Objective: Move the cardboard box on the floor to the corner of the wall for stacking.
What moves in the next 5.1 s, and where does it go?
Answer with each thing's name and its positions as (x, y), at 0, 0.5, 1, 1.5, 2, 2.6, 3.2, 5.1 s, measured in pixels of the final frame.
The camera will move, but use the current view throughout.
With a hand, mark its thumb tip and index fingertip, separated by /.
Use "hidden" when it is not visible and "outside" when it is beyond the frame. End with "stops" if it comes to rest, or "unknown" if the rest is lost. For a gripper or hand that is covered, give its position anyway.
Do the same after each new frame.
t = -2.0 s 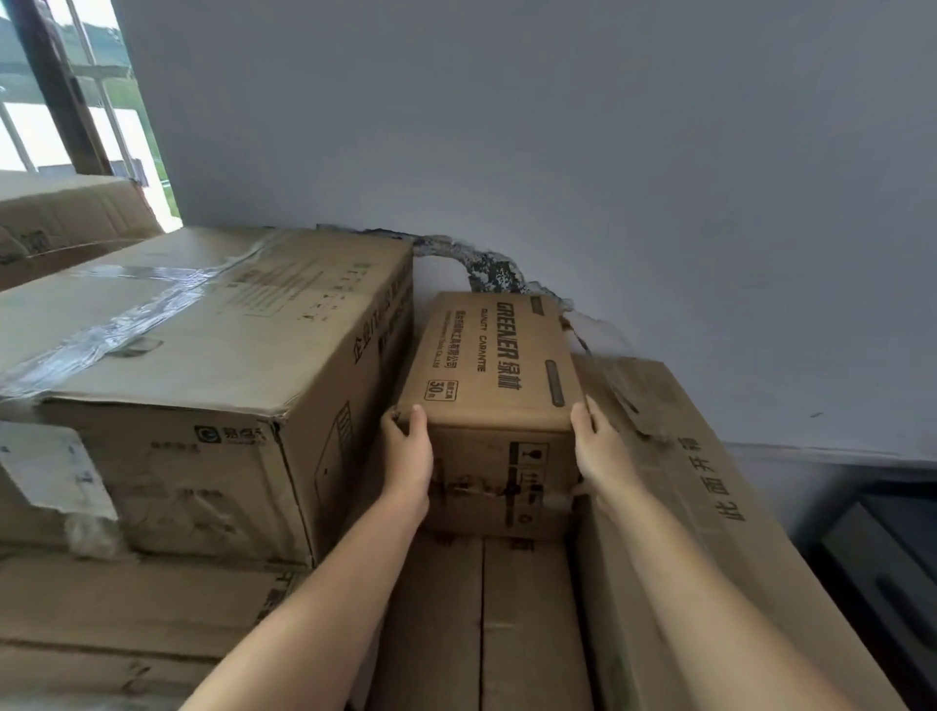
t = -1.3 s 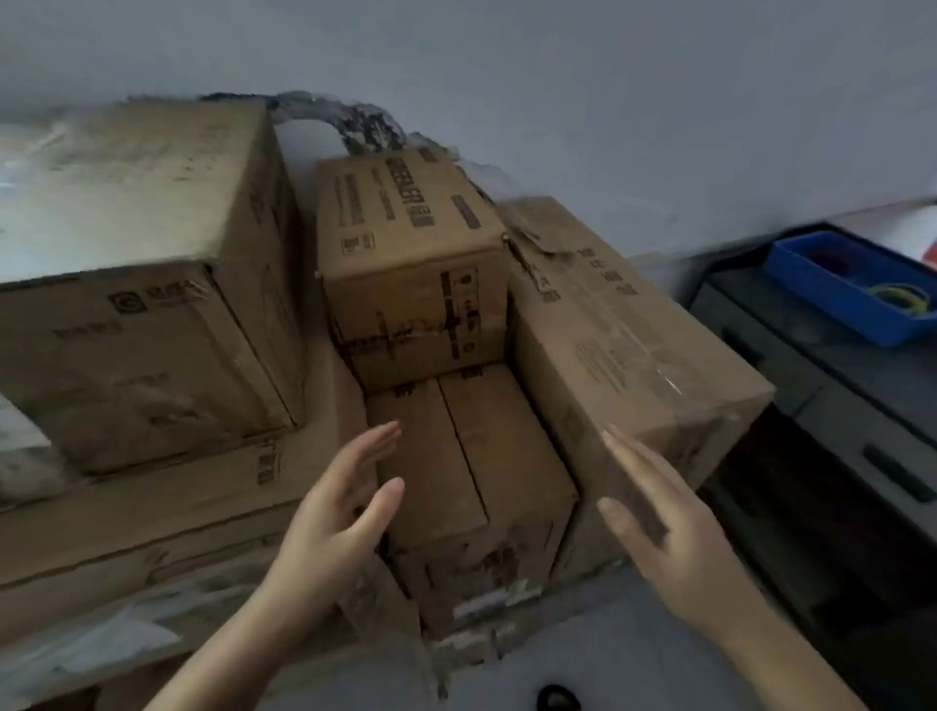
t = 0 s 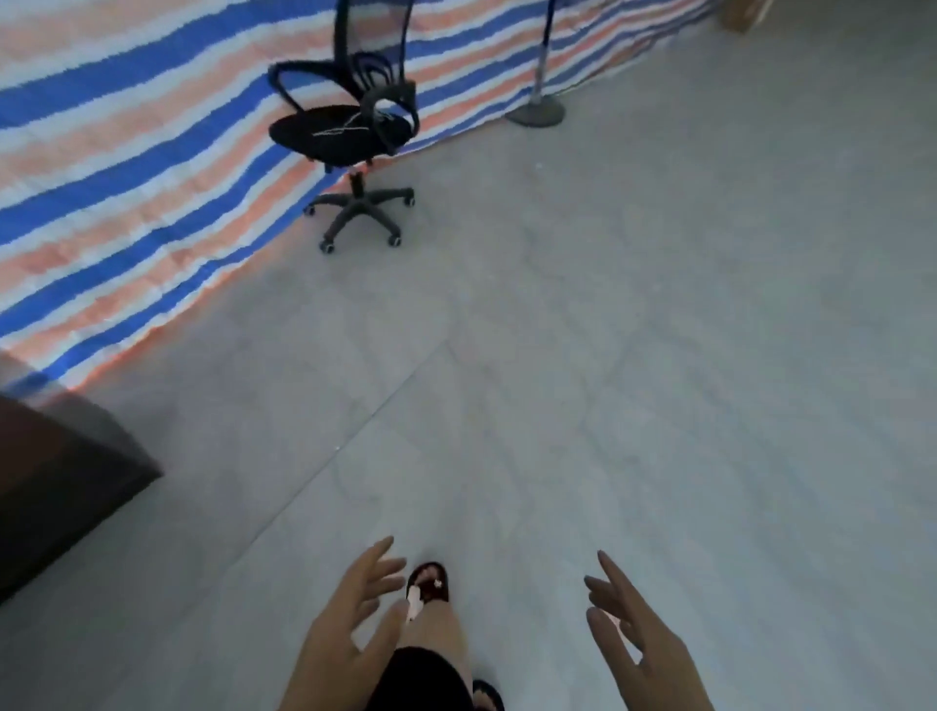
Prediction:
left hand: (409, 617)/(396, 543) (510, 251)/(503, 223) (578, 146)/(579, 119) (624, 69)/(626, 52) (661, 10)/outside outside outside outside
right hand: (610, 631)/(617, 545) (614, 312)/(632, 269) (670, 176)/(685, 141) (701, 84)/(711, 62) (732, 21)/(741, 2) outside outside outside

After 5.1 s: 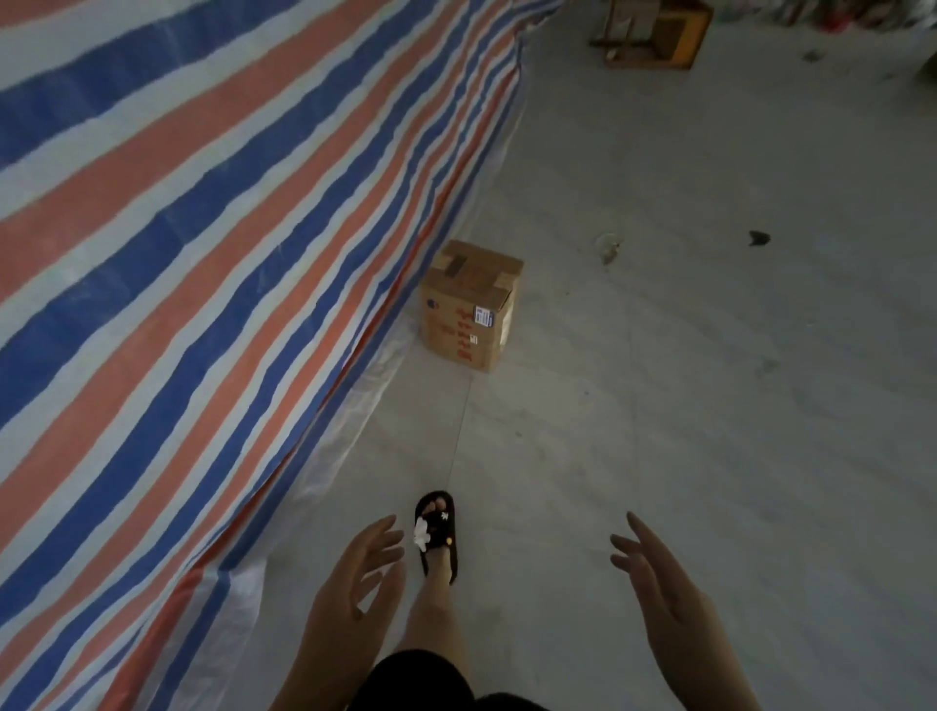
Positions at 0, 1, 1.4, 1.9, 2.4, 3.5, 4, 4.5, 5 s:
cardboard box with red print and barcode: (471, 303) (471, 303) (475, 302) (478, 265) (434, 159) outside hidden hidden hidden
left hand: (402, 565)/(403, 520) (444, 222)/(438, 223) (427, 270)/(419, 276) (436, 229)/(433, 231) (427, 120)/(407, 134) outside unknown
right hand: (625, 559)/(613, 516) (531, 245)/(530, 247) (498, 290)/(507, 303) (515, 236)/(515, 234) (512, 110)/(506, 104) (871, 600)/(798, 632) unknown

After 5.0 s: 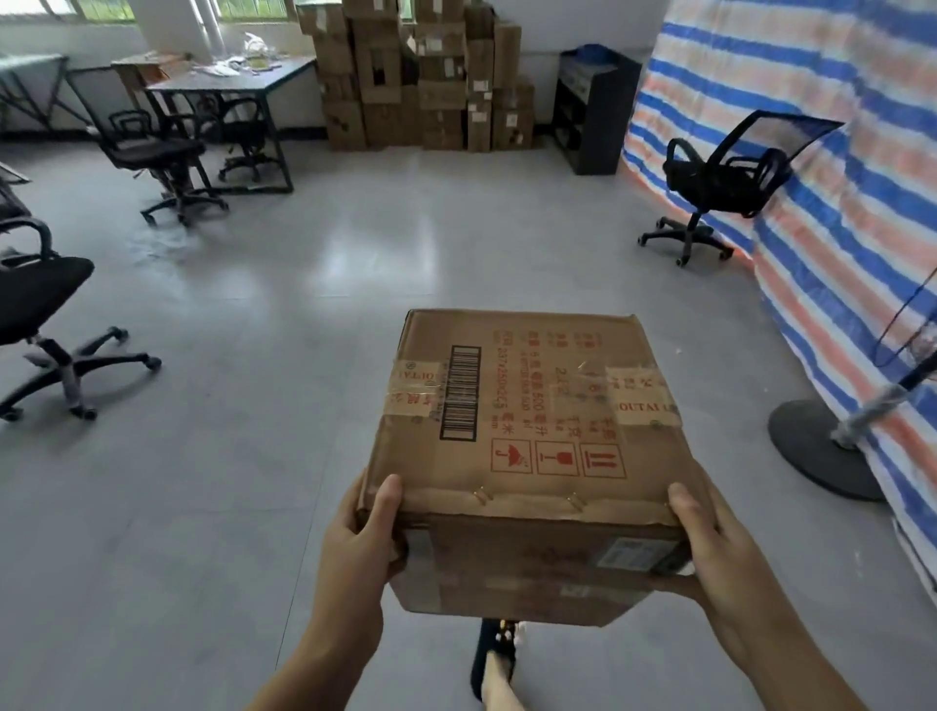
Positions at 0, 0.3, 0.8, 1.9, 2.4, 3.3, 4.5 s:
cardboard box with red print and barcode: (527, 454) (487, 262) (438, 156) (473, 60) (461, 41) (455, 24) outside
left hand: (395, 473)/(400, 458) (408, 291)/(412, 292) (391, 179)/(394, 182) (447, 76)/(449, 76) (439, 51)/(441, 51) (437, 33)/(437, 35) outside
right hand: (678, 478)/(676, 452) (585, 294)/(588, 283) (500, 184)/(501, 179) (508, 78)/(509, 77) (490, 60)/(492, 59) (477, 34)/(479, 33) outside

